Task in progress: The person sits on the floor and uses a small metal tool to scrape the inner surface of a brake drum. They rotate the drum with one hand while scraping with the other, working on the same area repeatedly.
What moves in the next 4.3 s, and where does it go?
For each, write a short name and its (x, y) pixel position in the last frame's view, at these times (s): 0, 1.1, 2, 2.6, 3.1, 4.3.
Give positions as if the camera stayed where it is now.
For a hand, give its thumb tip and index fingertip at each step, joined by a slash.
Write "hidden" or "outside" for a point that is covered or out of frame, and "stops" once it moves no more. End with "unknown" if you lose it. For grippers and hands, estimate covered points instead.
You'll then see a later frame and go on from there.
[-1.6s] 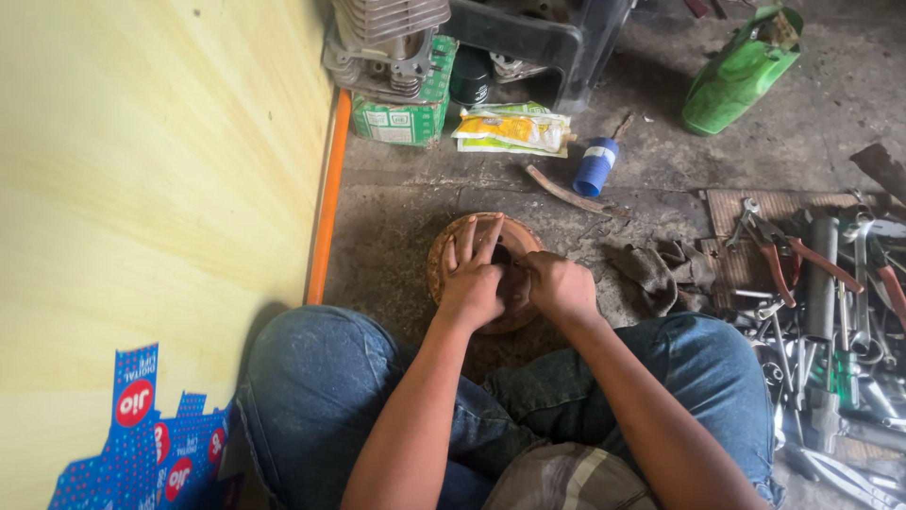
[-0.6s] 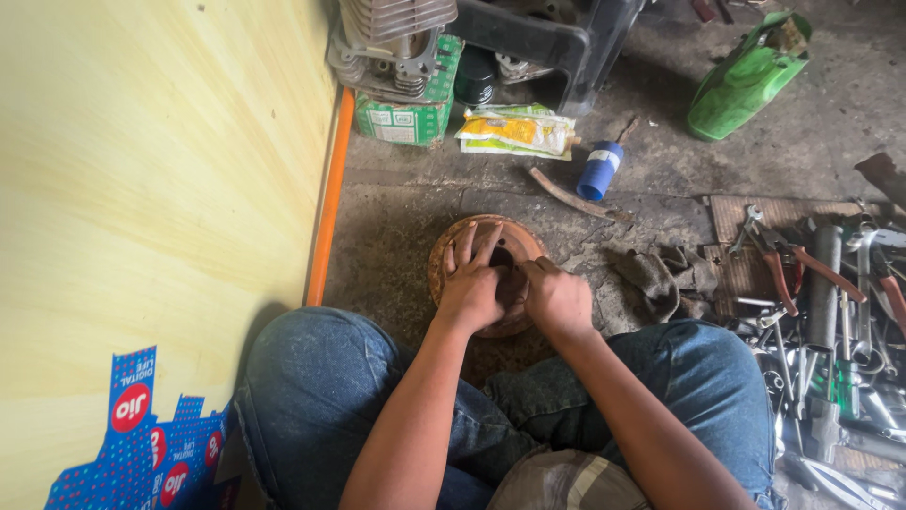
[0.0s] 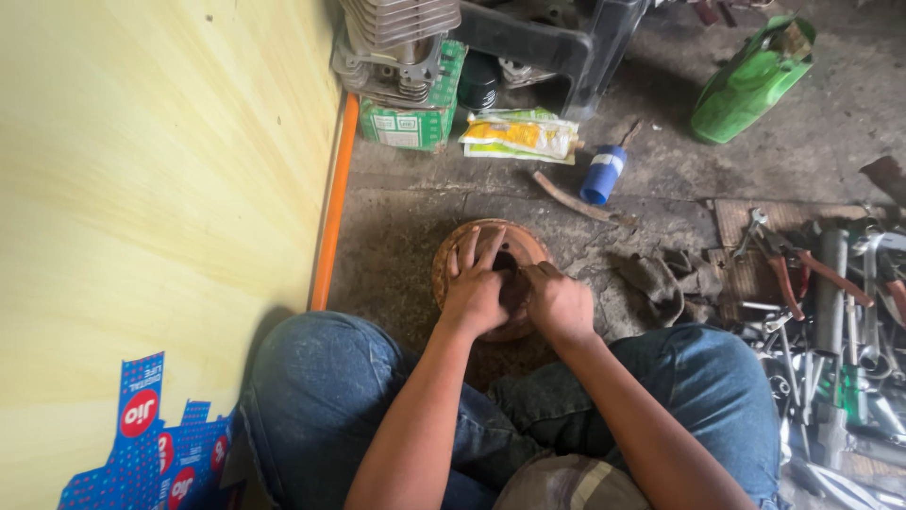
left hand: (522, 304)/(512, 285) (506, 280)/(511, 271) (514, 294)/(515, 273) (484, 293)/(506, 271) (501, 297)/(508, 273) (497, 296)/(511, 272)
right hand: (535, 286)/(522, 267) (536, 288)/(531, 279) (538, 293)/(522, 278) (528, 298)/(514, 290) (541, 283)/(531, 278) (530, 302)/(518, 289)

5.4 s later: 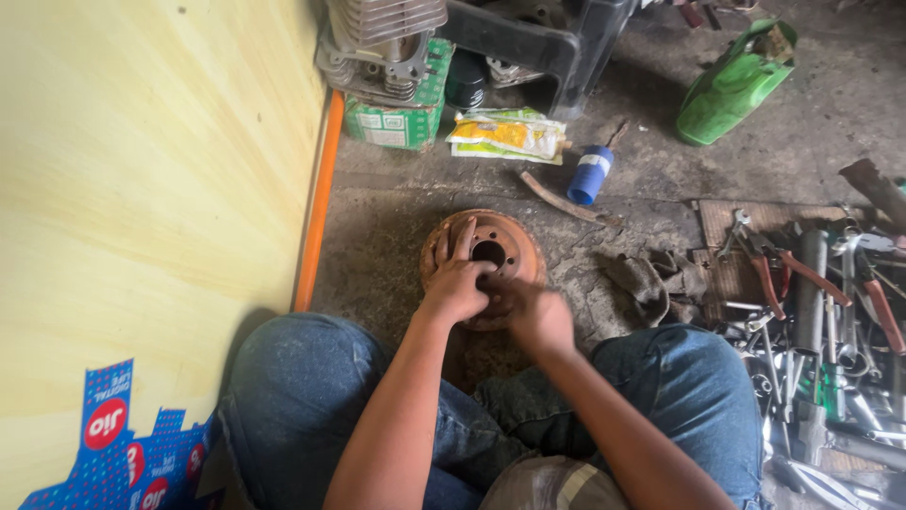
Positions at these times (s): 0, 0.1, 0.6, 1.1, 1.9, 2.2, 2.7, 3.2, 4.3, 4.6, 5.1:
right hand: (520, 299)/(497, 282) (515, 301)/(505, 293) (527, 281)/(526, 276) (516, 295)/(505, 284) (521, 294)/(513, 287) (527, 290)/(521, 280) (526, 291)/(519, 279) (528, 286)/(523, 279) (524, 291)/(518, 280) (525, 288)/(511, 271) (509, 294)/(495, 278)

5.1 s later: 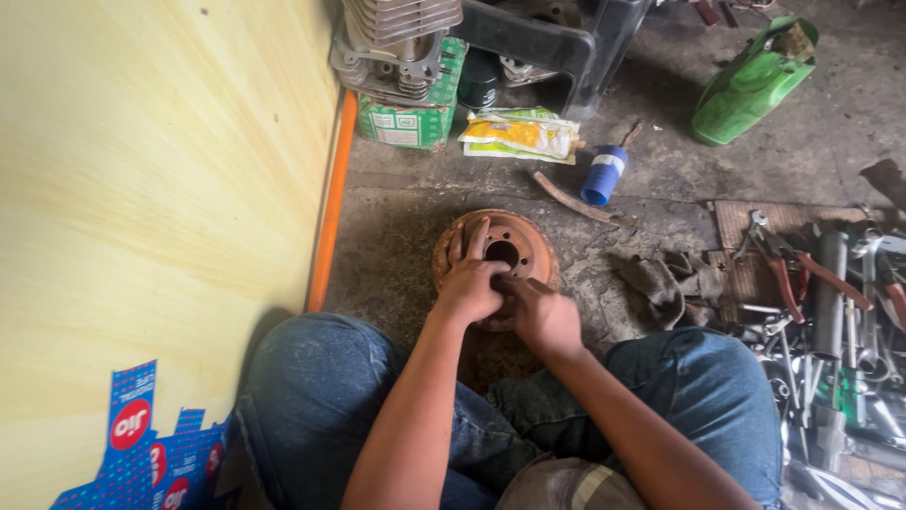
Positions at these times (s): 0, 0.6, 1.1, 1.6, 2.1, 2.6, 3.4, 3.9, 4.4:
left hand: (501, 299)/(507, 277) (501, 298)/(506, 279) (506, 300)/(509, 273) (494, 299)/(505, 272) (498, 295)/(512, 269) (494, 296)/(513, 272) (506, 295)/(508, 272) (499, 297)/(511, 272) (523, 294)/(513, 282)
right hand: (522, 295)/(508, 279) (518, 300)/(507, 280) (524, 291)/(510, 279) (532, 279)/(525, 274) (525, 296)/(511, 277) (527, 301)/(508, 279) (512, 296)/(509, 279) (524, 310)/(512, 295) (541, 289)/(523, 276)

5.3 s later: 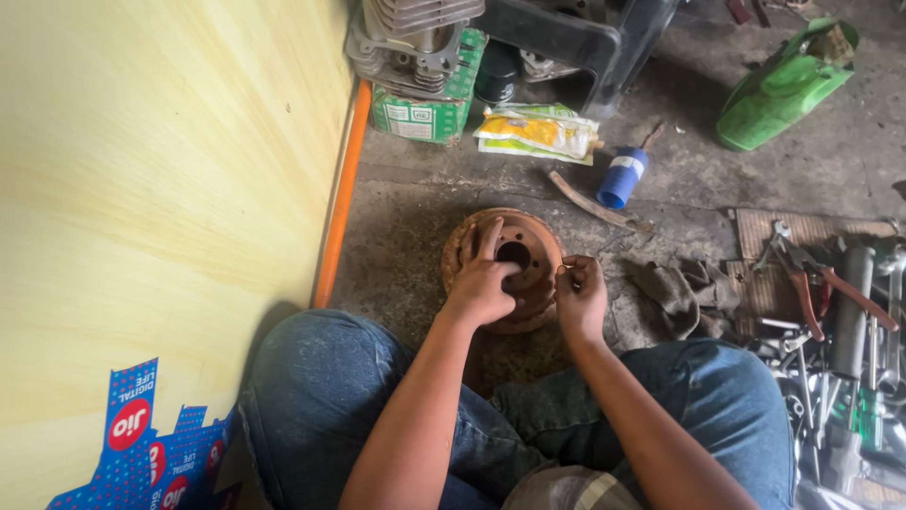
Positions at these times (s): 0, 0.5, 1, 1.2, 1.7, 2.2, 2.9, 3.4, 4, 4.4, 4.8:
small thin metal scraping tool: (566, 268) (542, 282) (553, 267) (549, 273) (533, 288) (548, 274) (530, 287) (526, 290) (520, 294) (526, 275) (523, 276)
left hand: (508, 300)/(521, 273) (504, 301)/(514, 276) (533, 288)/(498, 254) (512, 295)/(498, 224) (496, 292)/(487, 218) (510, 292)/(490, 214) (500, 294)/(487, 214) (504, 294)/(489, 212) (502, 294)/(488, 212) (509, 295)/(486, 214) (497, 297)/(489, 217)
right hand: (561, 274)/(566, 265) (550, 293)/(553, 284) (555, 270)/(557, 259) (558, 279)/(556, 269) (540, 296)/(535, 289) (554, 280)/(553, 274) (539, 297)/(537, 288) (547, 289)/(532, 275) (532, 299)/(527, 294) (533, 284)/(528, 275) (542, 282)/(536, 280)

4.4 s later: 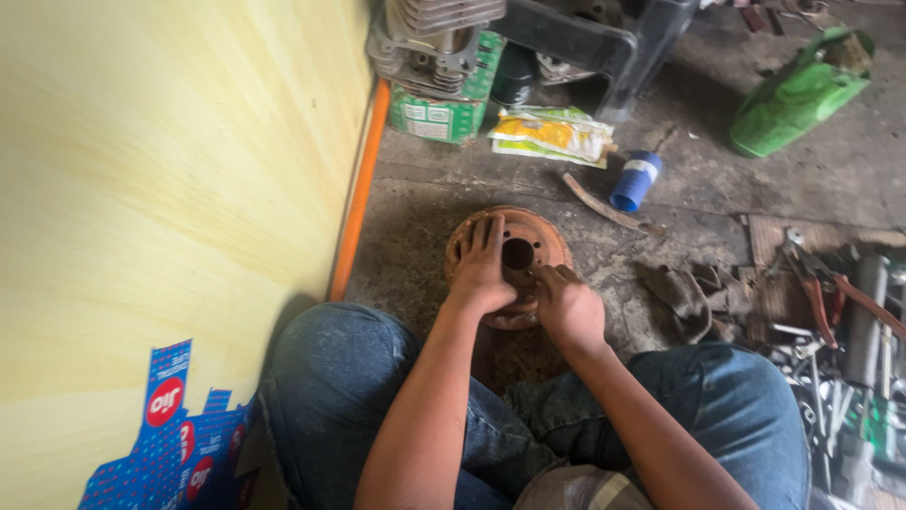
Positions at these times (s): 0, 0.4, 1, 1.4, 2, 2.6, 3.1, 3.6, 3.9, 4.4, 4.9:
rusty brake drum: (511, 265) (512, 267) (510, 267) (511, 268) (507, 269) (512, 265) (512, 245) stops
small thin metal scraping tool: (534, 275) (531, 276) (527, 277) (514, 280) (605, 277) (570, 291) (561, 286) (561, 288) (566, 286) (563, 288) (561, 292)
left hand: (516, 295)/(496, 214) (505, 296)/(498, 217) (505, 296)/(493, 219) (514, 285)/(496, 210) (525, 302)/(510, 263) (537, 298)/(503, 255) (528, 278)/(507, 240) stops
right hand: (541, 284)/(536, 275) (549, 282)/(544, 280) (541, 295)/(535, 282) (531, 312)/(525, 287) (604, 275)/(606, 269) (572, 295)/(573, 288) (561, 288)/(562, 282) (563, 294)/(563, 287) (568, 289)/(571, 285) (567, 294)/(567, 294) (569, 301)/(567, 297)

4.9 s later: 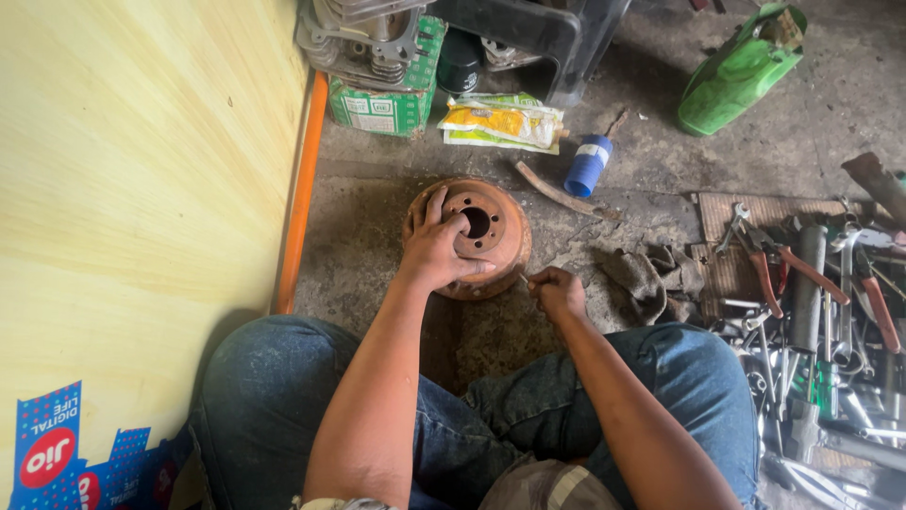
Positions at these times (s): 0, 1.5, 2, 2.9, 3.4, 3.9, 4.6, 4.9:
rusty brake drum: (469, 238) (465, 300) (451, 298) (450, 291) (454, 289) (454, 286) (450, 288) (450, 293)
small thin metal scraping tool: (525, 280) (518, 298) (487, 304) (480, 295) (478, 302) (470, 309) (467, 303) (484, 297)
left hand: (487, 274)/(464, 235) (476, 339)/(433, 253) (471, 336)/(421, 244) (469, 328)/(417, 240) (472, 327)/(422, 242) (427, 307)/(425, 235) (426, 310)/(420, 236) (470, 329)/(417, 239)
right hand: (533, 289)/(531, 285) (531, 307)/(527, 291) (495, 309)/(491, 297) (490, 304)/(488, 298) (488, 308)/(484, 303) (483, 315)/(471, 297) (475, 314)/(472, 297) (490, 305)/(489, 295)

